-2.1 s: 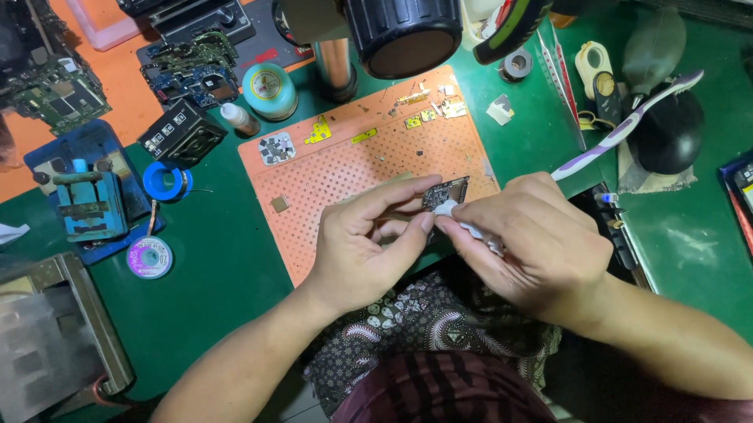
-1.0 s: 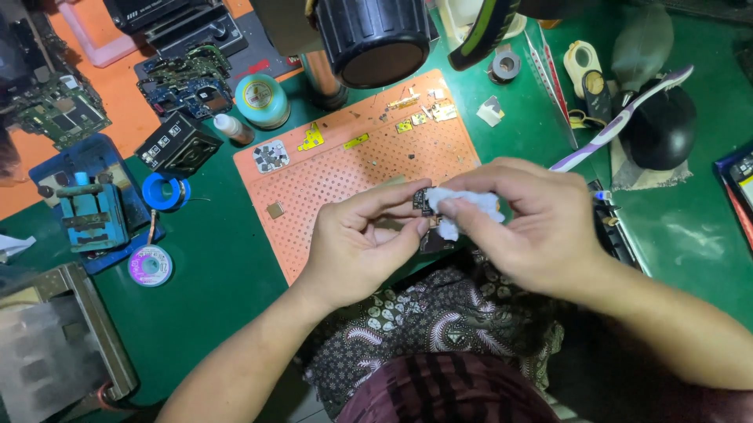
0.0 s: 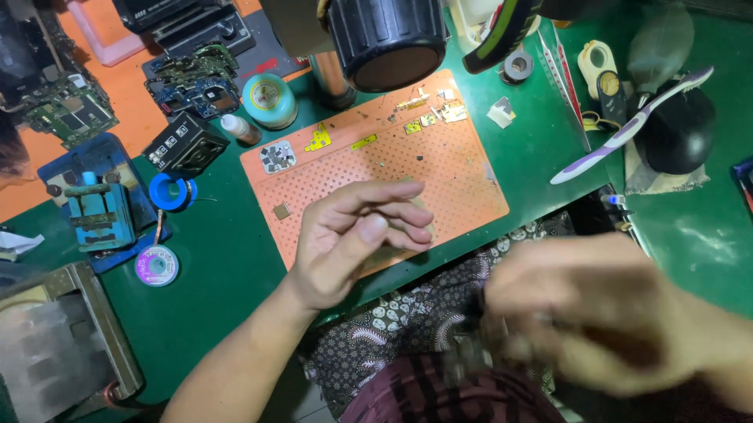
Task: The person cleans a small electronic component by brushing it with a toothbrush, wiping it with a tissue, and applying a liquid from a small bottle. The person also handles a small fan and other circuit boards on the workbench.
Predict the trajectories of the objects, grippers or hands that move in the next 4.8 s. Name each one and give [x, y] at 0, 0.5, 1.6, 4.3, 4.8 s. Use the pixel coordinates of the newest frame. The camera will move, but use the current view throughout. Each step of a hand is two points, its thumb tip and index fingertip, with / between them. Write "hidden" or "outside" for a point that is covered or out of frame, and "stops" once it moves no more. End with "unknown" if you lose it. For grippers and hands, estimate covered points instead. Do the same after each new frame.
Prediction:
small phone circuit board: [473, 352] [453, 336] [435, 239] [447, 253] [450, 253]
left hand: [387, 224]/[415, 190] [384, 303]/[424, 222] [432, 269]/[424, 201] [424, 263]/[429, 259] [427, 262]/[432, 258]
right hand: [511, 323]/[496, 334] [509, 333]/[500, 337] [456, 214]/[454, 236] unknown

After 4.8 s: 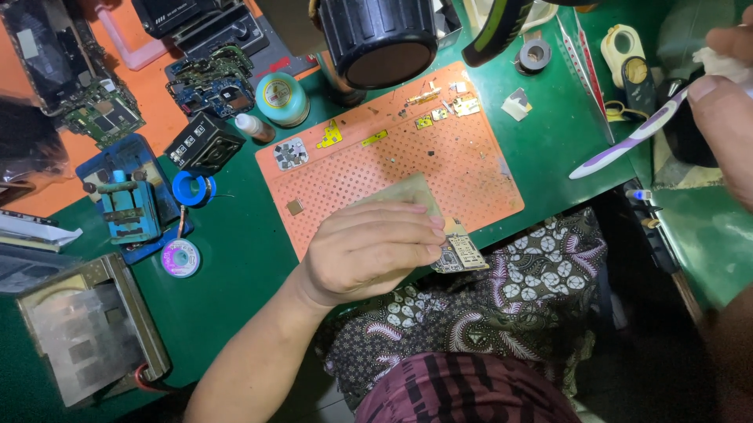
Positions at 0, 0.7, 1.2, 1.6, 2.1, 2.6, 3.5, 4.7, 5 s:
small phone circuit board: [459, 250] [404, 206] [384, 227] [388, 236] [394, 249] [388, 249] [391, 237] [392, 221] [393, 222]
small needle-tip bottle of amber liquid: [255, 128] [255, 128] [255, 128] [255, 128] [255, 128] [335, 168] [474, 236] [469, 247] [470, 245]
left hand: [432, 258]/[438, 255] [399, 219]/[396, 223] [373, 270]/[392, 232] [360, 243]/[410, 224] [394, 286]/[398, 206] unknown

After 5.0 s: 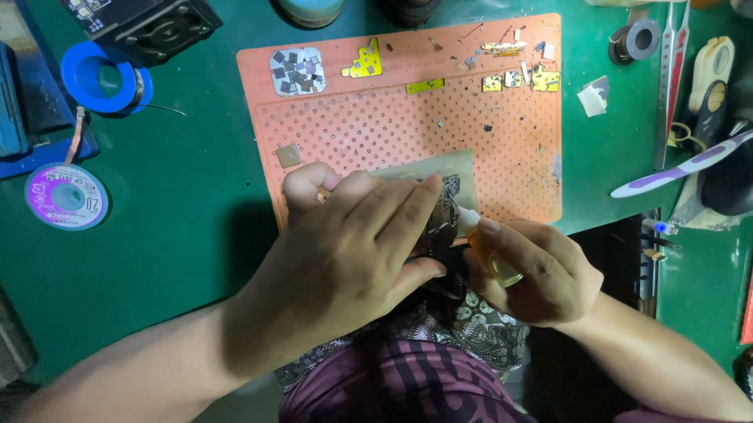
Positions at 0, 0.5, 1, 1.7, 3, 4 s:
small needle-tip bottle of amber liquid: [491, 249] [492, 247] [495, 248] [516, 231] [521, 215] [514, 225]
left hand: [435, 277]/[431, 184] [438, 276]/[433, 183] [441, 276]/[432, 184] [428, 268]/[419, 178] [422, 260]/[420, 184] [425, 266]/[414, 186]
right hand: [477, 256]/[488, 228] [478, 259]/[491, 227] [478, 258]/[493, 227] [500, 240]/[512, 209] [514, 226]/[512, 196] [497, 238]/[501, 206]

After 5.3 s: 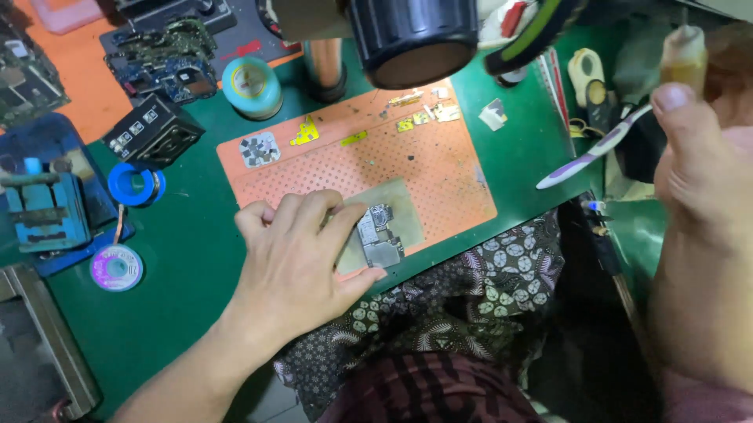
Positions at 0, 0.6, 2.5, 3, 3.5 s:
small needle-tip bottle of amber liquid: [682, 65] [549, 55] hidden hidden outside
red and silver tweezers: [554, 92] hidden hidden hidden outside
left hand: [382, 280]/[362, 213] [327, 206]/[322, 214] [421, 312]/[414, 298] outside/[727, 392] outside/[707, 419]
right hand: [666, 87]/[702, 44] [537, 65]/[570, 54] unknown

